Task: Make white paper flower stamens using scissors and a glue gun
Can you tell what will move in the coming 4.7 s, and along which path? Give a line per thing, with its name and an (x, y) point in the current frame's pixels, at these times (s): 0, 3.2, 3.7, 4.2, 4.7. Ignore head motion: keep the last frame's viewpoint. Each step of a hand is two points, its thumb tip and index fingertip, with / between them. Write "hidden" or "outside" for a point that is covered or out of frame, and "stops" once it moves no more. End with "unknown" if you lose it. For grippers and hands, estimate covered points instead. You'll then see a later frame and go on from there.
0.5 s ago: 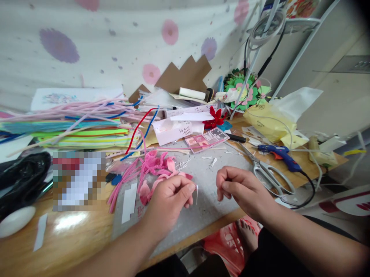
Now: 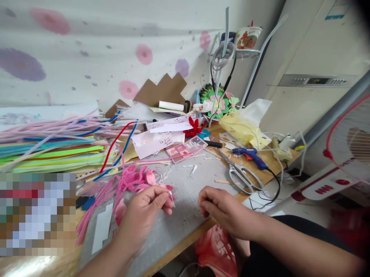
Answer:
silver scissors: (236, 170) hidden (204, 201) (201, 204) (212, 181)
white paper stamen with rolled tip: (172, 201) (159, 188) (148, 172) (157, 170) hidden
left hand: (169, 192)/(172, 199) (161, 185)/(159, 191) (150, 169)/(147, 175) (155, 165)/(151, 170) (156, 160)/(157, 164)

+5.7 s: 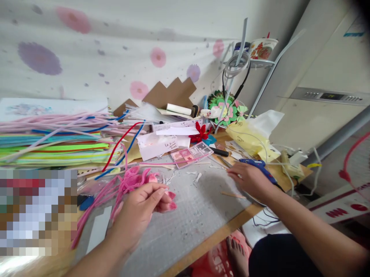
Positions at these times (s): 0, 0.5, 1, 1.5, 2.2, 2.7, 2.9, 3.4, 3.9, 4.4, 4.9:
silver scissors: (230, 166) (245, 179) stops
thin white stamen stem: (170, 181) (166, 195) (194, 190) (187, 183) (175, 191) (176, 189) (177, 189) (177, 189) (179, 189) (177, 197) (181, 203)
small white paper strip: hidden hidden (203, 187) hidden hidden hidden hidden hidden hidden hidden (193, 197)
left hand: (167, 189)/(169, 191) (169, 195)/(171, 196) (201, 194)/(203, 189) (182, 185)/(182, 190) (171, 192)/(173, 197) (172, 192)/(173, 196) (172, 192)/(172, 197) (172, 192)/(172, 195) (172, 193)/(173, 197) (174, 195)/(175, 200) (179, 201)/(182, 202)
right hand: (229, 174)/(226, 176) (200, 179)/(199, 181) (207, 188)/(207, 188) (207, 176)/(204, 175) (200, 193)/(203, 199) (207, 227)/(207, 227) (203, 214)/(204, 214) (210, 212)/(213, 216) (211, 231)/(210, 231) (190, 235)/(192, 232) (189, 198)/(188, 201)

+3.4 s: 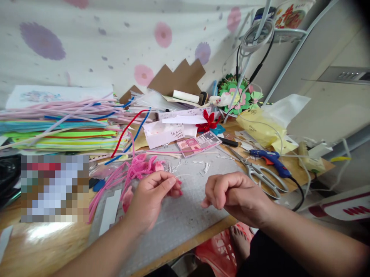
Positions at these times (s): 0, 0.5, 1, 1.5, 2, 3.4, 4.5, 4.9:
blue hot glue gun: (271, 159) (271, 159) (271, 159) (271, 159) (271, 159) (275, 151) (241, 204) (243, 204)
thin white stamen stem: (183, 177) (184, 177) (183, 184) (187, 190) (190, 195) (186, 185) hidden hidden
small white paper strip: hidden hidden hidden (200, 186) (193, 196) (182, 182) (183, 187) (184, 190)
left hand: (178, 179)/(178, 183) (178, 180)/(179, 184) (179, 183)/(180, 187) (185, 189)/(188, 190) (190, 191)/(186, 198) (183, 184)/(182, 193) (182, 191)/(182, 197) (183, 195)/(183, 201)
right hand: (218, 202)/(222, 207) (219, 221)/(217, 220) (196, 222)/(197, 219) (195, 186)/(194, 189) (194, 195)/(195, 200) (279, 161)/(283, 164) (229, 205)/(226, 208) (230, 204)/(229, 208)

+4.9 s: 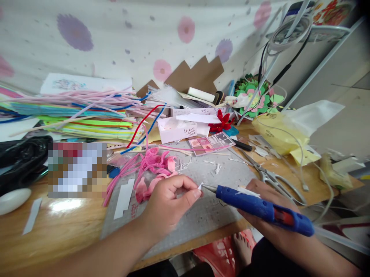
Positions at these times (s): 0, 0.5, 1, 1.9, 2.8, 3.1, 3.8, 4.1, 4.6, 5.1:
blue hot glue gun: (264, 209) (265, 210) (266, 212) (316, 168) (295, 168) (289, 168) stops
thin white stamen stem: hidden hidden hidden (202, 186) (199, 186) (199, 176) (201, 191) (201, 192) (202, 190) (205, 195)
small white paper strip: (200, 187) (201, 188) (202, 188) (198, 183) (197, 178) (194, 176) (196, 183) (197, 186) (199, 185) (200, 190)
left hand: (199, 191)/(198, 198) (200, 192)/(199, 199) (199, 192)/(201, 198) (197, 185)/(199, 192) (199, 182)/(199, 189) (195, 180)/(195, 185) (194, 186)/(193, 192) (196, 188)/(195, 194) (197, 189)/(196, 194) (200, 193)/(196, 200)
right hand: (245, 207)/(244, 211) (246, 209)/(248, 215) (247, 210)/(249, 217) (286, 173)/(287, 169) (269, 163)/(264, 163) (201, 179)/(196, 178) (202, 189)/(205, 194) (202, 189)/(206, 194) (206, 178)/(204, 186) (203, 186)/(204, 190)

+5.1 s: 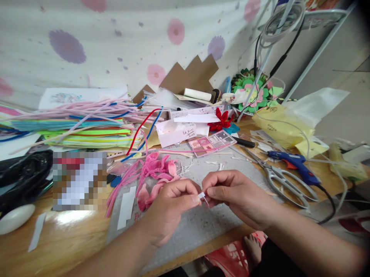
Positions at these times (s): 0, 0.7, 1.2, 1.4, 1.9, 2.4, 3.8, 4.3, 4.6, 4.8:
thin white stamen stem: (206, 201) (202, 194) (203, 195) (201, 197) (207, 200) (209, 207) (205, 203) (206, 201) (208, 202) (206, 200)
small white paper strip: (201, 195) (199, 190) (201, 193) (200, 196) (203, 198) (205, 202) (205, 204) (205, 201) stops
left hand: (201, 198)/(198, 205) (198, 192)/(196, 200) (199, 194)/(199, 203) (200, 196)/(199, 206) (201, 199)/(199, 208) (204, 204)/(202, 212) (204, 206)/(205, 214) (203, 201)/(205, 211) stops
right hand: (203, 190)/(205, 194) (202, 193)/(201, 192) (203, 192)/(203, 190) (203, 195)/(205, 196) (207, 199)/(206, 198) (209, 187)/(209, 201) (204, 204)/(208, 203) (207, 199)/(208, 202) (209, 195)/(208, 201) (205, 199)/(207, 200)

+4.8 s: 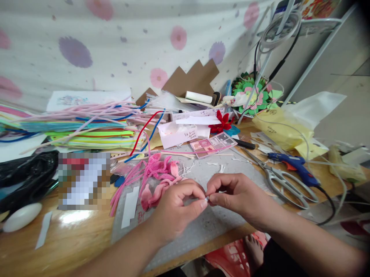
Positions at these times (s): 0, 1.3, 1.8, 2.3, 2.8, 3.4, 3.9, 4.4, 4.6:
thin white stamen stem: (208, 199) (205, 199) (203, 199) (205, 196) (204, 198) (203, 195) (202, 193) (203, 192) (201, 190)
small white paper strip: (206, 199) (201, 208) (200, 208) (204, 197) (204, 202) (204, 200) (202, 196) (203, 193) (202, 192)
left hand: (206, 200)/(206, 209) (203, 198)/(205, 207) (202, 196)/(202, 207) (200, 193)/(203, 202) (203, 190)/(205, 198) (203, 193)/(206, 199) (203, 193)/(205, 194) (199, 191)/(203, 197) (198, 193)/(201, 199)
right hand: (207, 198)/(209, 199) (207, 199)/(205, 201) (208, 201)/(203, 198) (210, 195)/(205, 198) (208, 194)/(206, 200) (210, 199)/(201, 199) (212, 196)/(199, 195) (208, 195)/(202, 196) (207, 194)/(203, 196)

